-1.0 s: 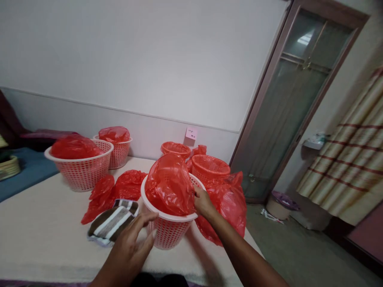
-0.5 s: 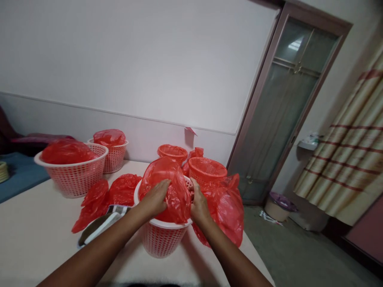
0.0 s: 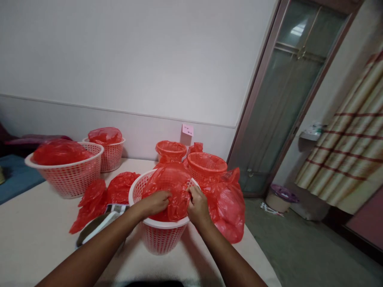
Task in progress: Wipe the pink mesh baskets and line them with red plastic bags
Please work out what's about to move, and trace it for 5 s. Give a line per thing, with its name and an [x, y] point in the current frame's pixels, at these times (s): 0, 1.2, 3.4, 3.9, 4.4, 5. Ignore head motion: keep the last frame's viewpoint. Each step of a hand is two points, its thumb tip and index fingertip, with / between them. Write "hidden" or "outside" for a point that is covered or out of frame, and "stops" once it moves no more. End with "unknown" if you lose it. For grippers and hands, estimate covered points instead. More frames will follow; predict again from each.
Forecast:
red plastic bag: [168, 191] [167, 198] [167, 197] [168, 204] [164, 197] [166, 201]
left hand: [176, 201]/[171, 206] [155, 176]/[154, 179] [161, 178]/[158, 175] unknown
right hand: [190, 198]/[186, 198] [195, 205]/[188, 203] [193, 205]/[185, 198] [194, 209]/[184, 200] [194, 203]/[186, 199] [204, 201]/[197, 195]

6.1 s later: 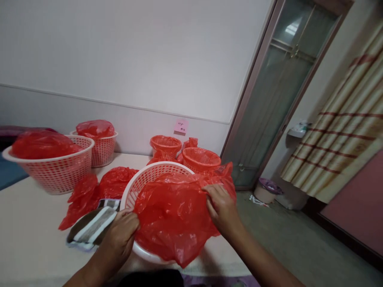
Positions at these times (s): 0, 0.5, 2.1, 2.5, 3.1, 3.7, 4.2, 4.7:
pink mesh basket: [160, 214] [162, 224] [159, 232] [163, 233] [164, 229] stops
red plastic bag: [175, 217] [178, 226] [176, 216] [177, 219] [175, 214] [176, 213] [174, 216] [173, 217]
left hand: [134, 224]/[138, 236] [135, 239]/[140, 247] [165, 158]/[160, 163] unknown
right hand: [210, 196]/[202, 191] [205, 187]/[199, 187] [200, 190]/[194, 177] stops

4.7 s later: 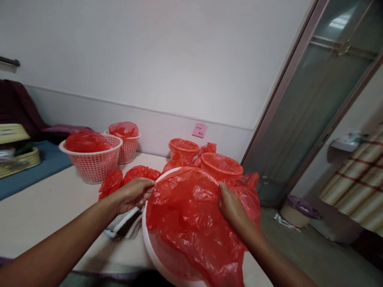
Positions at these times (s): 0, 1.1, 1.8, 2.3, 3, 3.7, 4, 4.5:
pink mesh basket: [184, 231] [183, 230] [183, 229] [183, 230] [186, 224] [182, 205] [185, 212] [185, 212]
red plastic bag: [194, 222] [192, 221] [193, 218] [193, 220] [185, 211] [185, 195] [186, 188] [189, 191]
right hand: [224, 196]/[218, 185] [222, 196]/[216, 185] [222, 196]/[216, 184] [222, 195]/[217, 185] [220, 193]/[215, 184] [215, 188]/[213, 187] [221, 195]/[218, 197] [224, 217]/[225, 218]

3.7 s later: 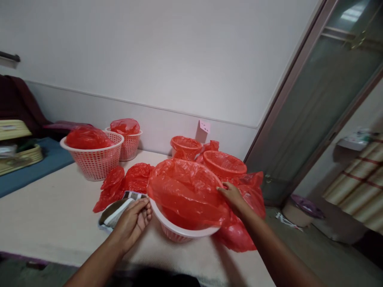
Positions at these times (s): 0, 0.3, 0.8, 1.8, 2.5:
left hand: [149, 201]/[148, 202] [148, 196]/[146, 194] [175, 210]/[172, 214] [180, 214]/[175, 216] [166, 211]/[164, 214]
right hand: [219, 187]/[216, 186] [225, 194]/[222, 196] [228, 217]/[228, 218] [220, 228]/[215, 218] [211, 229]/[206, 218]

